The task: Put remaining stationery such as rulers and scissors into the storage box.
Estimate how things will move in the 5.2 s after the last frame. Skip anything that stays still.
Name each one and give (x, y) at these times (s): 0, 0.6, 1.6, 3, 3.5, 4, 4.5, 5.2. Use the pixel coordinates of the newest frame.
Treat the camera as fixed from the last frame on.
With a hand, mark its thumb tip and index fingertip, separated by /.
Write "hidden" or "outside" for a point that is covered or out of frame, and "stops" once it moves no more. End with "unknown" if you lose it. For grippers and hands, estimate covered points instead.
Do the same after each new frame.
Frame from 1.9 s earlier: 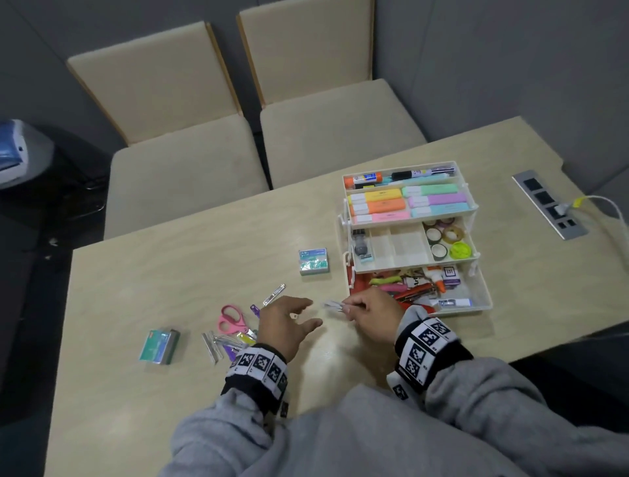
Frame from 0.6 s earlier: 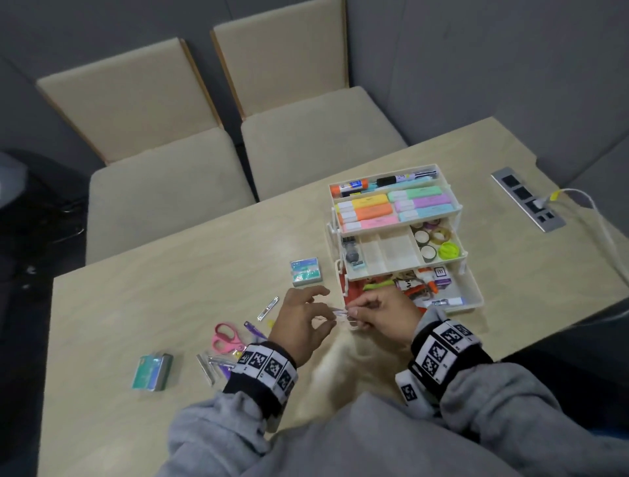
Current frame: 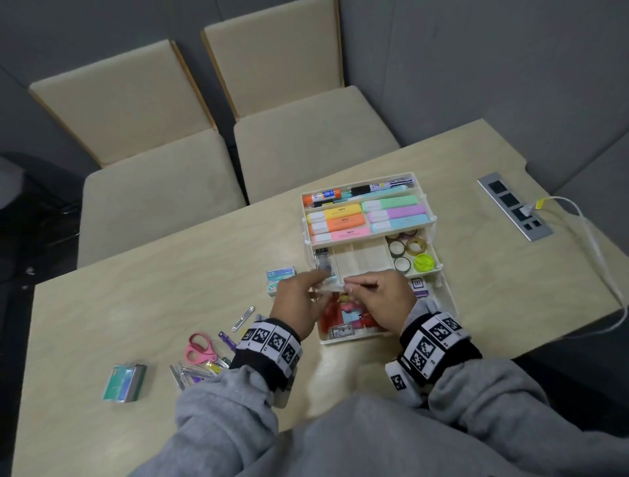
silver paper fastener bundle: (334, 287) hidden (340, 260) stops
shiny silver paper fastener: (243, 319) (243, 319) (243, 319) (269, 331) (297, 324) (315, 323) (281, 332) (274, 333)
yellow paper fastener: hidden (256, 344) (256, 344) (261, 328) (285, 319) (305, 314) (271, 320) (268, 323)
purple paper fastener: (228, 341) (228, 341) (228, 341) (228, 341) (228, 341) (233, 332) (239, 321) (268, 333)
left hand: (329, 296)/(332, 281) (242, 338)/(247, 319) (229, 330)/(232, 325) (263, 347)/(258, 350) (222, 353)/(231, 333) (221, 344)/(229, 335) (240, 339)/(237, 335) (286, 364)/(282, 345)
right hand: (347, 287)/(344, 280) (341, 260)/(340, 262) (258, 345)/(265, 338) (262, 344)/(263, 348) (290, 324)/(292, 330) (309, 324)/(310, 326) (273, 336)/(277, 332) (269, 342)/(273, 340)

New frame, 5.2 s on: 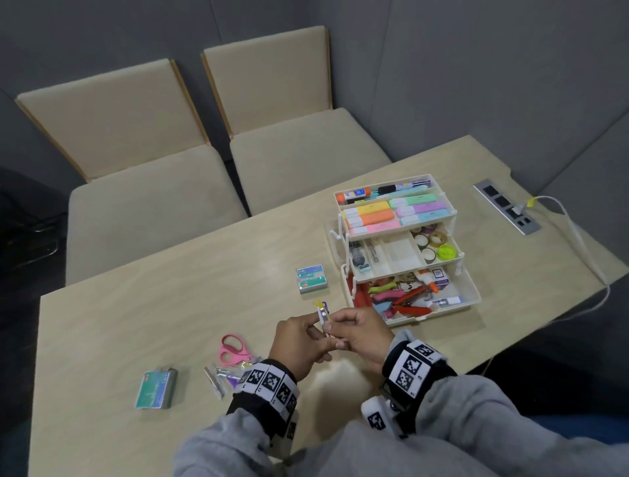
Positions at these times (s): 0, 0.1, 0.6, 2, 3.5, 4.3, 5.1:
shiny silver paper fastener: (325, 319) (336, 315) (376, 248) hidden hidden hidden hidden
yellow paper fastener: (320, 309) (329, 301) (384, 249) (375, 253) stops
white paper fastener: (284, 369) (284, 369) (284, 369) (289, 373) (384, 246) (382, 252) (382, 252)
left hand: (345, 344)/(338, 328) (354, 338)/(343, 315) (283, 359)/(284, 348) (274, 372)/(284, 359) (271, 394)/(277, 377) (263, 383)/(270, 370) (260, 358)/(267, 359)
right hand: (323, 327)/(325, 326) (331, 315)/(332, 314) (384, 248)/(386, 246) (353, 363)/(355, 368) (387, 251)/(387, 254) (362, 291)/(361, 288) (265, 373)/(265, 348)

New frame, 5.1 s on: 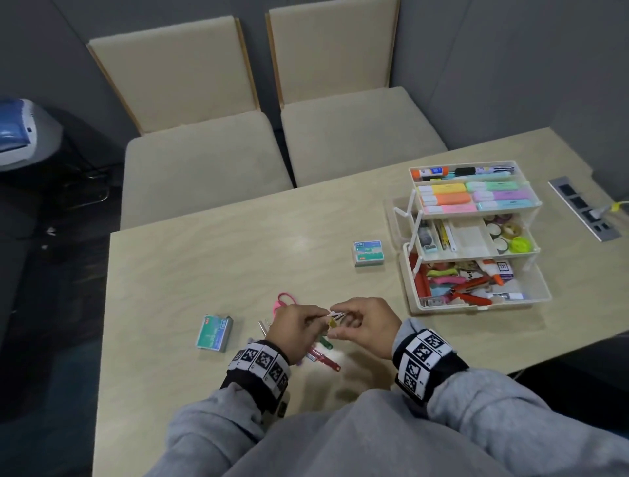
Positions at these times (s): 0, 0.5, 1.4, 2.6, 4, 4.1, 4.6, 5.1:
yellow paper fastener: (334, 320) (360, 321) (427, 285) hidden (442, 235) stops
purple paper fastener: hidden hidden (340, 337) (306, 348) (357, 332) (372, 326) (400, 314) (405, 291)
silver metal fastener strip: (264, 330) (264, 330) (264, 330) (264, 330) (264, 330) (264, 330) (234, 364) (313, 312)
left hand: (325, 319)/(330, 321) (361, 307)/(377, 310) (416, 258)/(423, 276) (292, 346)/(297, 336) (317, 347)/(314, 333) (284, 349)/(278, 339) (231, 381)/(227, 375) (319, 329)/(316, 323)
right hand: (329, 334)/(329, 310) (367, 309)/(366, 297) (434, 288)/(431, 287) (443, 235)/(439, 236) (358, 332)/(352, 327) (375, 327)/(370, 321) (406, 316)/(407, 311) (409, 301)/(407, 289)

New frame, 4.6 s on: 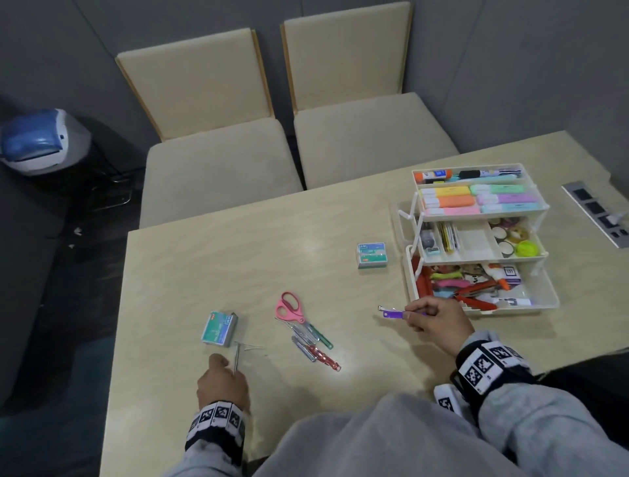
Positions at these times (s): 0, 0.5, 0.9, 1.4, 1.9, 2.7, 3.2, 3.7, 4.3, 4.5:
purple paper fastener: (398, 314) (402, 290) (432, 275) (466, 240) (450, 230) (447, 238) (447, 238) (447, 238) hidden hidden
silver metal fastener strip: (237, 359) (301, 315) (377, 289) (408, 255) hidden hidden hidden hidden hidden hidden
thin silver fastener strip: (250, 347) hidden hidden hidden hidden hidden hidden (381, 309) (417, 296) (416, 294)
silver paper fastener bundle: (304, 345) (304, 345) (304, 345) (304, 345) (304, 345) (304, 345) (304, 345) (304, 345) (317, 345) (317, 345)
left hand: (233, 375)/(230, 369) (318, 327)/(315, 321) (430, 293)/(428, 288) (426, 282)/(414, 279) (299, 332)/(302, 335) (247, 347)/(259, 337) (293, 335)/(302, 332) (286, 354)/(297, 329) (297, 369)/(303, 355) (302, 355)/(306, 351)
right hand: (406, 317)/(407, 312) (408, 301)/(406, 289) (427, 287)/(425, 282) (470, 251)/(470, 244) (445, 237)/(446, 243) (392, 303)/(391, 305) (332, 330)/(332, 318) (386, 309)/(382, 309) (429, 294)/(424, 294) (431, 291)/(427, 291)

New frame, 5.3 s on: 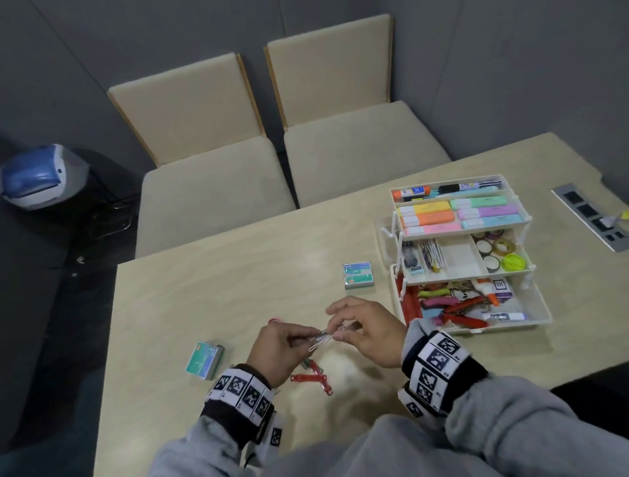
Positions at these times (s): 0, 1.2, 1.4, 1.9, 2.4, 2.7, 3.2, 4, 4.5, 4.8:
thin silver fastener strip: (329, 334) (371, 302) (392, 295) (446, 253) (433, 248) (427, 252) hidden hidden hidden hidden
silver paper fastener bundle: (320, 339) (367, 305) (387, 298) (443, 255) (439, 254) (434, 255) (428, 252) (428, 250) (432, 256) (432, 256)
left hand: (316, 343)/(322, 335) (369, 325)/(367, 325) (400, 311)/(401, 314) (387, 310)/(388, 306) (316, 367)/(329, 364) (301, 370)/(314, 360) (269, 391)/(279, 378) (279, 367)/(291, 357) (305, 385)/(308, 367) (307, 408)/(313, 397)
right hand: (334, 334)/(329, 334) (380, 316)/(383, 308) (402, 306)/(405, 303) (453, 266)/(456, 265) (438, 255)/(440, 259) (434, 259)/(440, 266) (430, 262)/(430, 256) (431, 260)/(434, 266) (429, 261)/(427, 265) (426, 275)/(422, 277)

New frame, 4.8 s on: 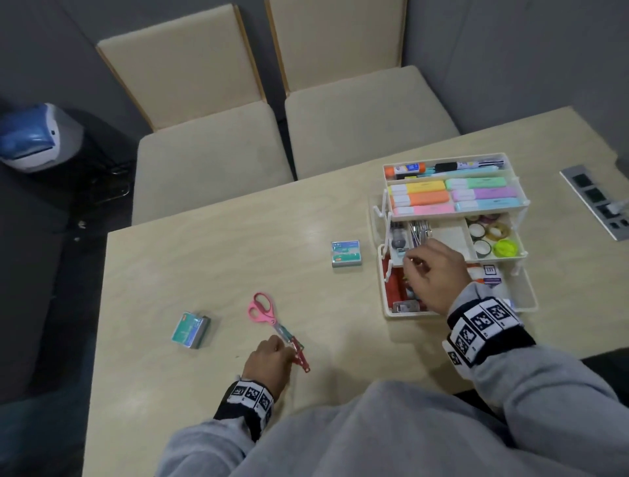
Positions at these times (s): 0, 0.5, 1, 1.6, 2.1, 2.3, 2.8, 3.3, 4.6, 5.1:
red paper fastener: (294, 357) (313, 341) (398, 310) (396, 322) (337, 333) (315, 347) (373, 310) (380, 320) (427, 238) (417, 239)
red paper fastener: (302, 360) (302, 360) hidden hidden (309, 345) (303, 345) (371, 312) (377, 326) (427, 238) (417, 239)
green paper fastener: (289, 337) hidden hidden hidden hidden hidden (297, 341) (350, 315) hidden hidden
left hand: (287, 379)/(292, 370) (311, 349)/(318, 347) (365, 329)/(357, 317) (299, 363)/(300, 344) (301, 347)/(299, 345) (304, 358)/(303, 349) (279, 369)/(291, 355) (347, 316)/(355, 317) (351, 287)/(360, 285) (305, 312)/(309, 306)
right hand: (409, 259)/(406, 260) (430, 281)/(427, 282) (424, 307)/(419, 304) (418, 333)/(409, 324) (352, 345)/(352, 344) (326, 355)/(328, 354) (388, 329)/(385, 318) (395, 324)/(392, 319) (443, 250)/(441, 249) (425, 255)/(423, 261)

